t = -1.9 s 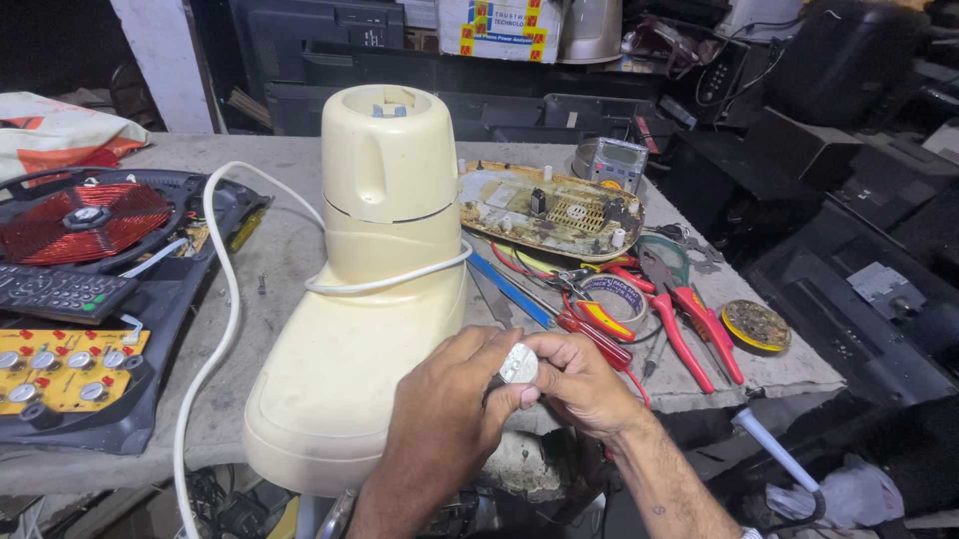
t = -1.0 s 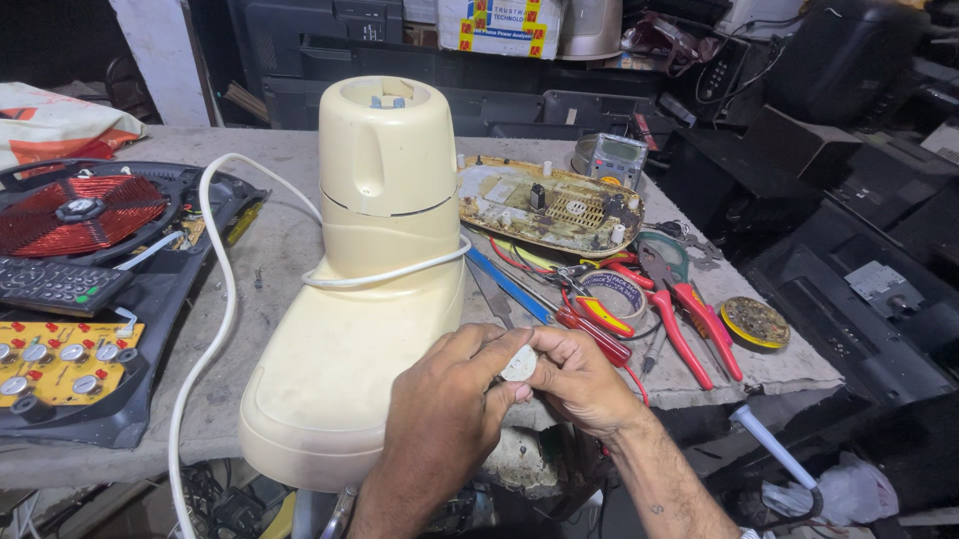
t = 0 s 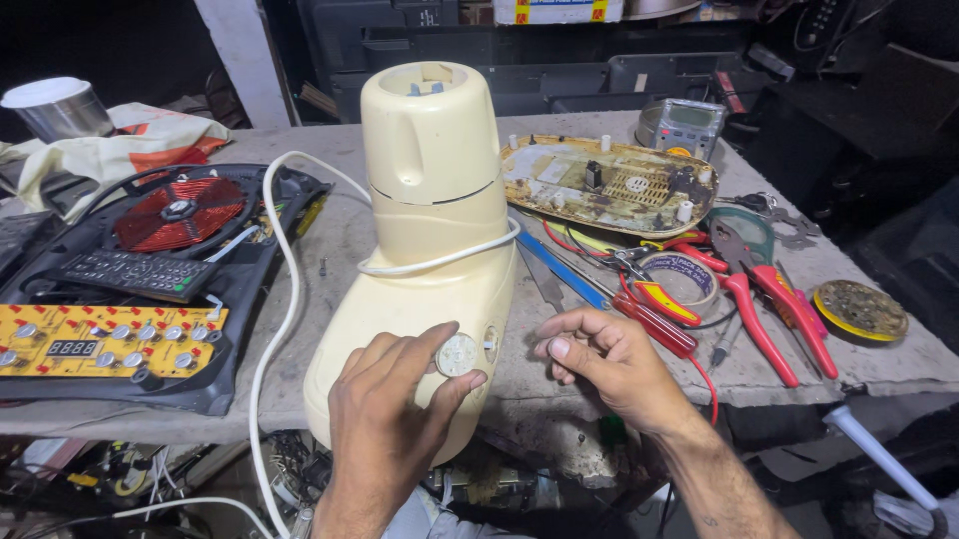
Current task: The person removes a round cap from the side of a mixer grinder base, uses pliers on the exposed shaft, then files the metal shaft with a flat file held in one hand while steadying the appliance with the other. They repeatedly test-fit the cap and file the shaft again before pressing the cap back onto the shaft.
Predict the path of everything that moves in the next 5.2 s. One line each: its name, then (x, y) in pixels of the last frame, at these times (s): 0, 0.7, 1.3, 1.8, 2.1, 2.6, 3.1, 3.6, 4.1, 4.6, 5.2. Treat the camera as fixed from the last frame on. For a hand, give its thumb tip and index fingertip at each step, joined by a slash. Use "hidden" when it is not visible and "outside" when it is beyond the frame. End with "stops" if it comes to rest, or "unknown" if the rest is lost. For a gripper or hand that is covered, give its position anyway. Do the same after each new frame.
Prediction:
round cream knob cap: (457, 355) (455, 358) (440, 369) (436, 419) (431, 422) (442, 417) (457, 410) (463, 405) (470, 405) (477, 403) (479, 401)
left hand: (476, 382)/(449, 328) (477, 385)/(447, 325) (458, 392)/(428, 337) (453, 417)/(411, 388) (447, 420)/(405, 393) (459, 417)/(418, 388) (480, 416)/(434, 386) (483, 416)/(440, 384) (492, 415)/(447, 382) (495, 417)/(453, 380) (498, 415)/(457, 377)
right hand: (556, 344)/(541, 334) (555, 356)/(538, 344) (547, 356)/(530, 351) (538, 353)/(520, 345) (534, 354)/(515, 351) (534, 355)/(517, 349) (536, 355)/(519, 345) (540, 353)/(523, 343) (543, 346)/(529, 339) (551, 339)/(535, 334) (551, 340)/(536, 332)

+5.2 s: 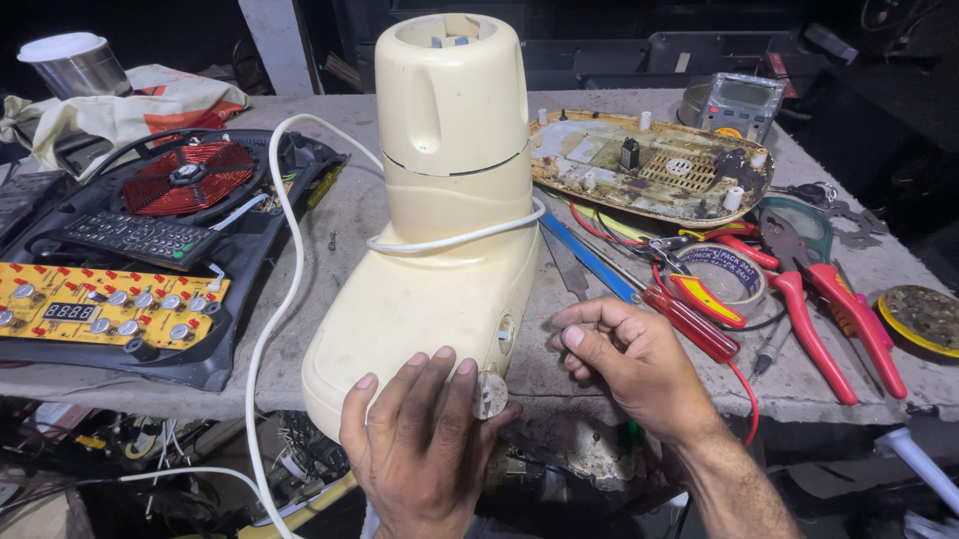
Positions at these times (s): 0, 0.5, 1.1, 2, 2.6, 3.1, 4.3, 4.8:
round cream knob cap: (490, 395) (496, 391) (572, 351) (566, 328) (586, 313) stops
cream mixer grinder base: (442, 244) (442, 244) (442, 244) (435, 248) (420, 247) hidden (405, 252) (395, 265)
large red-handled pliers: (812, 284) (812, 284) (812, 284) (812, 284) (812, 284) (812, 284) (738, 468) (523, 496)
left hand: (510, 411)/(467, 368) (523, 410)/(481, 362) (588, 389)/(563, 313) (506, 453)/(501, 428) (460, 413)/(417, 360) unknown
right hand: (572, 333)/(556, 323) (563, 341)/(551, 328) (606, 347)/(572, 323) (576, 343)/(568, 305) (565, 331)/(587, 292) (713, 304)/(725, 290) outside/(736, 538) outside/(520, 538)

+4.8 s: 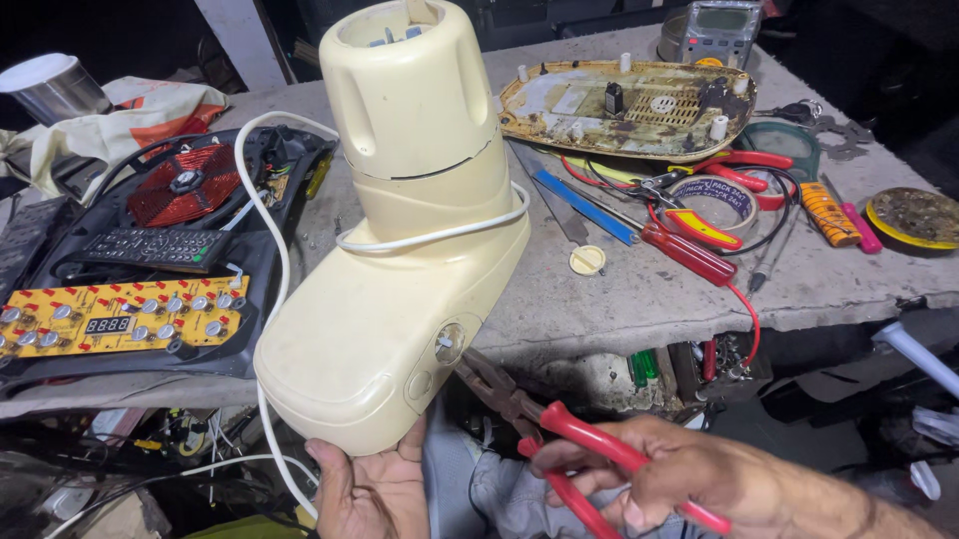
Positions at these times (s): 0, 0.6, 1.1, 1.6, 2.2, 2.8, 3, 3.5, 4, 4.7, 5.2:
large red-handled pliers: (551, 431) (534, 378) (525, 385) (518, 391) (550, 403) (540, 402) (533, 391) (526, 382) (530, 382) (508, 373) (522, 383)
left hand: (306, 442)/(326, 376) (302, 441)/(325, 377) (303, 440)/(329, 376) (302, 440)/(330, 372) (501, 396)/(522, 391) (497, 376)/(513, 358) (493, 373)/(506, 356) (488, 369)/(500, 352) (492, 369)/(505, 349) (481, 351)/(517, 321) (486, 336)/(513, 324)
right hand: (641, 507)/(554, 469) (602, 396)/(549, 431) (574, 396)/(550, 437) (565, 465)/(568, 432) (593, 474)/(570, 450) (657, 492)/(596, 459) (640, 473)/(586, 460) (628, 439)/(550, 390) (635, 448)/(636, 448) (632, 417)/(566, 335) (602, 420)/(604, 397)

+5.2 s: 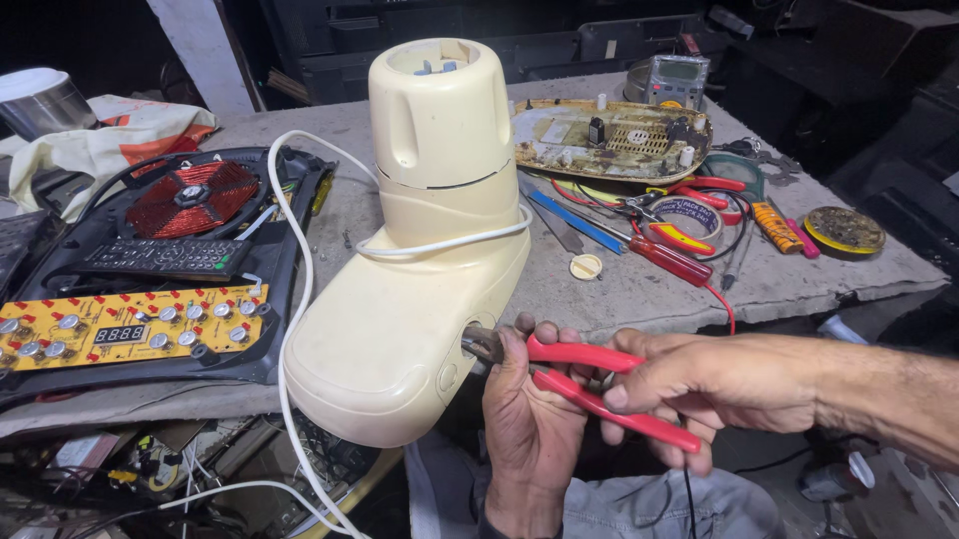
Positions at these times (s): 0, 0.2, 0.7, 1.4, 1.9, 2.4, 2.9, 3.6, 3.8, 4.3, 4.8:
cream mixer grinder base: (423, 249) (423, 249) (423, 249) (423, 249) (423, 249) (426, 248) (427, 230) (433, 239) (432, 248) (428, 249) (436, 245)
large red-handled pliers: (551, 365) (546, 367) (548, 375) (553, 383) (805, 242) (772, 228) stops
left hand: (502, 334)/(526, 322) (500, 340)/(527, 315) (539, 343)/(544, 316) (533, 356)/(566, 309) (450, 428)/(446, 396) (411, 412)/(420, 390) (425, 391)/(424, 366) (455, 361)/(442, 348) (463, 369)/(445, 356) (461, 377)/(448, 366) (466, 376)/(449, 362)
right hand: (619, 398)/(610, 386) (630, 439)/(609, 358) (641, 502)/(610, 366) (621, 503)/(618, 404) (803, 309)/(853, 260) (699, 275)/(733, 245) (485, 332)/(487, 311) (488, 342)/(487, 321) (497, 356)/(494, 329) (476, 341)/(483, 335) (489, 344)/(491, 328)

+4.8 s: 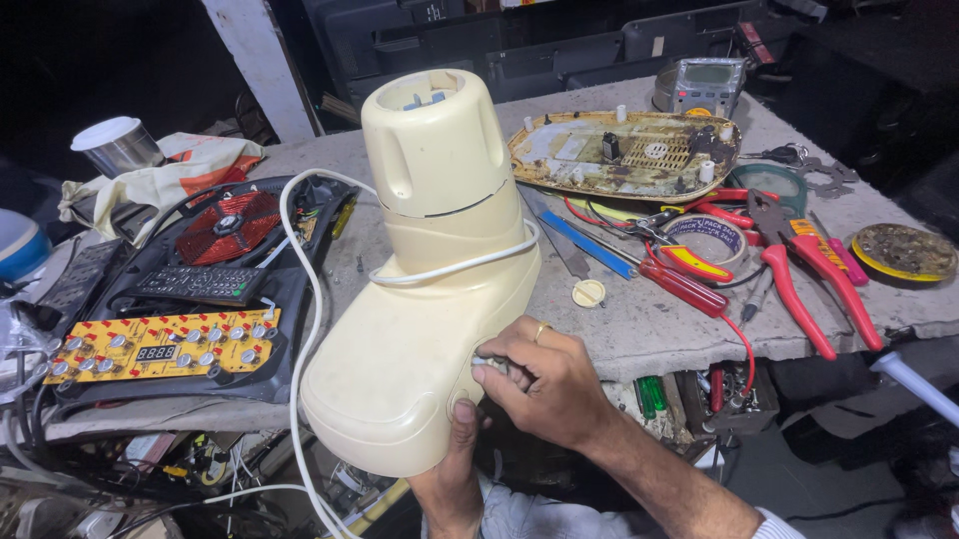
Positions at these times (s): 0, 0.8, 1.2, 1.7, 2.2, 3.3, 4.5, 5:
cream mixer grinder base: (430, 274) (437, 275) (439, 277) (437, 276) (438, 274) (435, 273) (418, 242) (413, 270)
black rotary switch with metal shaft: hidden hidden hidden hidden hidden (504, 349) hidden (557, 315)
left hand: (464, 403)/(452, 386) (477, 402)/(466, 388) (483, 404)/(467, 384) (482, 401)/(472, 386) (484, 400)/(484, 393) (477, 414)/(463, 388) (500, 396)/(502, 353) (550, 346)/(530, 289)
right hand: (482, 374)/(484, 357) (494, 366)/(498, 354) (495, 364)/(498, 361) (502, 360)/(501, 349) (496, 368)/(497, 349) (618, 318)/(639, 294) (429, 399)/(381, 321) (415, 431)/(372, 376)

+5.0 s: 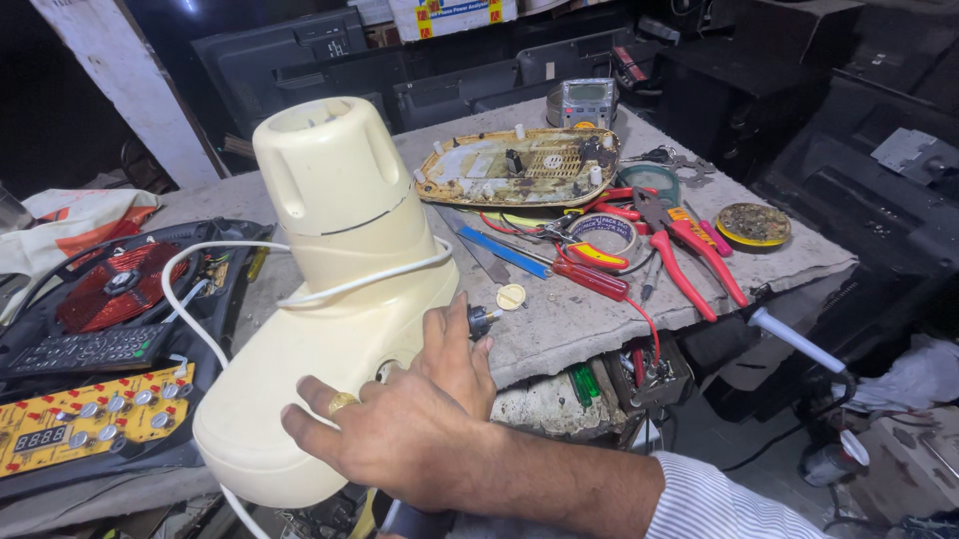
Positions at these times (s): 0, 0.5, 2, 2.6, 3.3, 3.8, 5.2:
flat metal file: (484, 255) (484, 255) (472, 227) (532, 262) (900, 299) hidden (543, 398)
left hand: (483, 353)/(457, 301) (483, 340)/(471, 301) (491, 323)/(476, 299) (498, 343)/(496, 317) (489, 356)/(492, 315) (489, 359)/(494, 315) (495, 356)/(495, 325)
right hand: (357, 460)/(304, 412) (490, 257)/(503, 253) (489, 263)/(500, 252) (587, 340)/(579, 318) (837, 431)/(879, 417) (713, 512)/(741, 494) (582, 496)/(582, 444)

